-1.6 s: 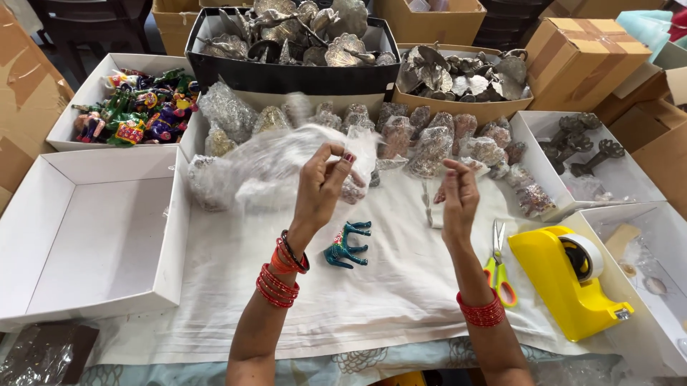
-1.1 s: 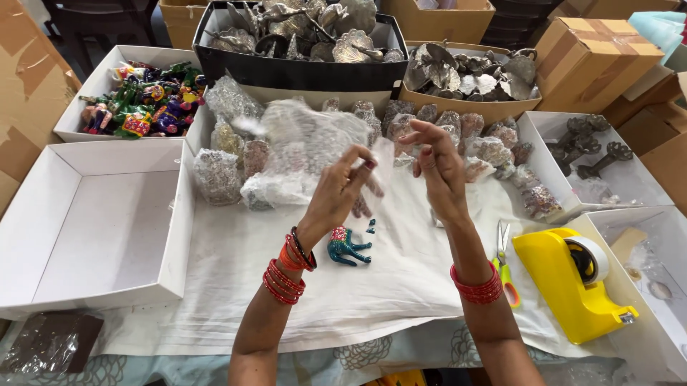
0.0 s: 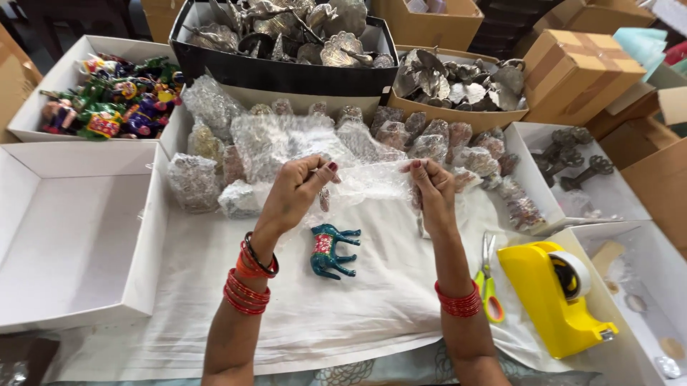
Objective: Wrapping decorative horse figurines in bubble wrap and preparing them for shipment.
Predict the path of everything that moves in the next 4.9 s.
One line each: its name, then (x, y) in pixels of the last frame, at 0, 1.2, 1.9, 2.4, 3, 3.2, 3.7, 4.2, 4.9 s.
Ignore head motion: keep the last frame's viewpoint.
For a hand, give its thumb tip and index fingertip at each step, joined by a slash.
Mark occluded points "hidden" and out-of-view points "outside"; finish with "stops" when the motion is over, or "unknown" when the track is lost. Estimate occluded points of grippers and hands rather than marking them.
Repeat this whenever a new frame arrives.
clear bubble wrap sheet: (322, 163) (341, 133) (342, 126) (346, 149) (358, 172) (358, 174) (362, 170) (328, 158) (326, 173)
left hand: (334, 168)/(337, 182) (338, 178)/(333, 181) (321, 164)/(322, 179) (338, 208)/(343, 204) (334, 234)/(337, 230) (331, 238)/(335, 235) (376, 264)/(387, 261) (341, 205)/(362, 196) (345, 213)/(365, 194)
right hand: (417, 163)/(403, 172) (440, 178)/(441, 170) (449, 170)/(450, 174) (440, 196)/(435, 199) (440, 221)/(436, 220) (441, 221)/(436, 221) (443, 219)/(450, 226) (451, 218)/(449, 216) (383, 225)/(394, 210)

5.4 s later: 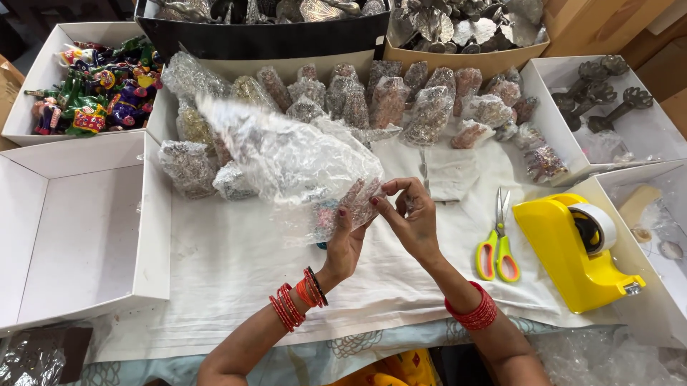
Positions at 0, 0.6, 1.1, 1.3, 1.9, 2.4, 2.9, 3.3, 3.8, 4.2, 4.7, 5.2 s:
clear bubble wrap sheet: (306, 166) (308, 180) (301, 207) (329, 202) (281, 189) (250, 220) (260, 213) (269, 207) (272, 211) (319, 207) (326, 204) (285, 212)
left hand: (342, 210)/(361, 183) (367, 286)/(376, 272) (353, 161)/(316, 145) (336, 171)/(289, 186) (355, 172)/(335, 192) (339, 205)/(314, 156) (348, 196)/(323, 181) (354, 194)/(327, 211) (352, 187)/(344, 204) (342, 175)/(343, 190) (356, 208)/(352, 206) (356, 203)/(350, 215)
right hand: (374, 201)/(386, 191) (389, 196)/(394, 190) (381, 239)/(375, 237) (395, 234)/(387, 233) (382, 222)/(378, 221) (367, 232)/(369, 220) (358, 233)/(359, 214) (357, 234)/(354, 213) (359, 237)/(358, 225) (363, 235)/(365, 221) stops

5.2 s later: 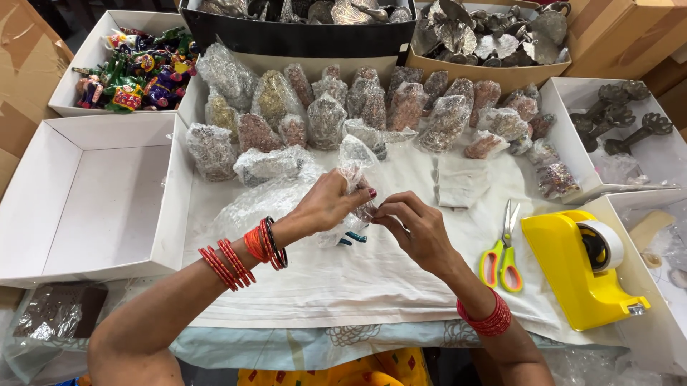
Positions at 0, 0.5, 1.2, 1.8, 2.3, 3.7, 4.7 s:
clear bubble wrap sheet: (306, 195) (312, 197) (326, 197) (341, 186) (339, 189) (320, 179) (338, 189)
left hand: (373, 193)/(366, 205) (374, 195)/(362, 212) (373, 193)/(350, 215) (384, 198)/(366, 209) (376, 198)/(372, 205) (374, 200)/(369, 195) (362, 188)/(360, 192)
right hand: (377, 220)/(381, 211) (380, 218)/(382, 213) (384, 219)/(383, 215) (384, 212)/(388, 206) (386, 211)/(386, 208) (380, 204)/(383, 199) (386, 216)/(388, 208)

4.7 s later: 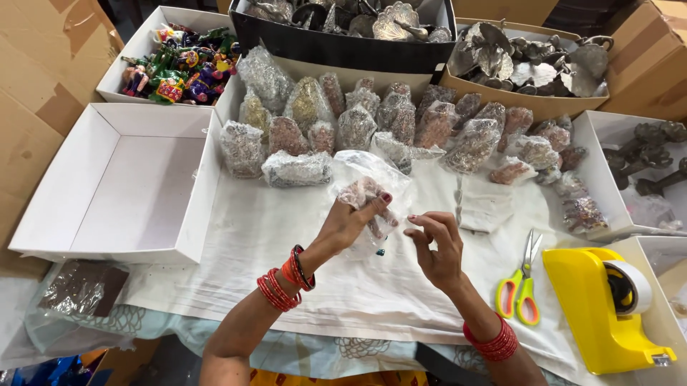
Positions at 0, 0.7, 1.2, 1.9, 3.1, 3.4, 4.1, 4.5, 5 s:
clear bubble wrap sheet: (365, 198) (358, 198) (364, 206) (371, 212) (349, 210) (349, 212) (349, 216) (345, 222) (352, 207)
left hand: (389, 200)/(386, 204) (397, 209)/(392, 209) (405, 241)/(396, 226) (391, 235)/(392, 228) (395, 219)/(392, 227) (396, 226)/(396, 223) (381, 240)/(398, 225) (377, 238)/(385, 225) (345, 198)/(363, 194)
right hand: (409, 230)/(412, 222) (411, 227)/(413, 222) (413, 230)/(415, 230) (417, 230)/(424, 227) (414, 218)/(416, 208) (405, 219)/(405, 214) (409, 218)/(405, 218) (440, 206)/(435, 208) (430, 212)/(433, 205)

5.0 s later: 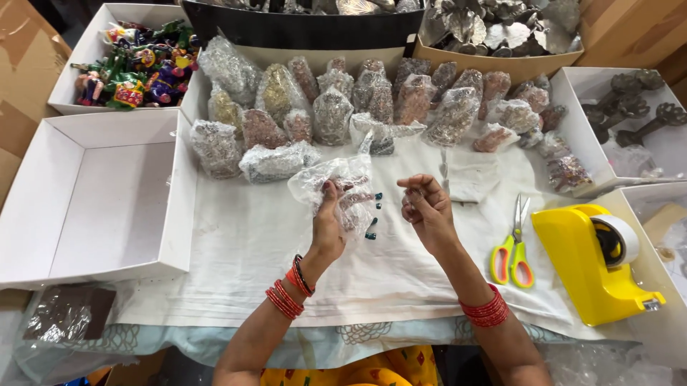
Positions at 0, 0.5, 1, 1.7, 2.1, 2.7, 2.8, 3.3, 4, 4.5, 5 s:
clear bubble wrap sheet: (335, 193) (345, 200) (345, 206) (349, 214) (348, 186) (356, 141) (380, 178) (390, 228) (413, 221) (374, 197) (393, 194)
left hand: (326, 185)/(344, 179) (318, 179)/(351, 173) (312, 178)/(352, 171) (318, 178)/(359, 189) (289, 160)/(325, 162) (357, 220)/(365, 213) (374, 244)/(385, 237) (406, 295)/(437, 264) (440, 255)/(446, 246) (376, 181)/(399, 174) (438, 245)/(453, 225)
right hand: (413, 189)/(415, 182) (428, 201)/(431, 200) (422, 182)/(421, 169) (398, 200)/(390, 186) (431, 154)/(422, 166) (476, 163)/(475, 154) (475, 178)/(471, 167) (474, 185)/(463, 174) (518, 210)/(503, 205) (430, 186)/(423, 177) (538, 259)/(519, 285)

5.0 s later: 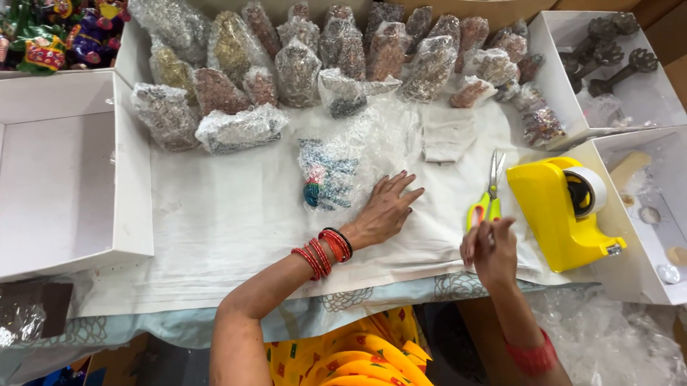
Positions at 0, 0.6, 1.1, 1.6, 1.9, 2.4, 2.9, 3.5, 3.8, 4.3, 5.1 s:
clear bubble wrap sheet: (360, 161) (364, 159) (364, 159) (357, 166) (360, 158) (357, 165) (387, 190) (382, 201) (381, 191) (365, 172) (347, 170)
teal painted horse figurine: (324, 176) (324, 176) (324, 176) (324, 176) (324, 176) (309, 178) (320, 172) (410, 99) (407, 163) (413, 200) (401, 177)
left hand: (408, 211)/(422, 189) (410, 215)/(421, 197) (410, 212)/(420, 195) (408, 215)/(436, 188) (430, 204)/(433, 179) (413, 224)/(411, 188) (406, 277)/(419, 205) (402, 293)/(422, 242) (398, 305)/(366, 268) (345, 227)/(384, 206) (350, 227)/(349, 205)
right hand: (506, 218)/(487, 245) (484, 336)/(462, 332) (436, 370)/(428, 353) unknown

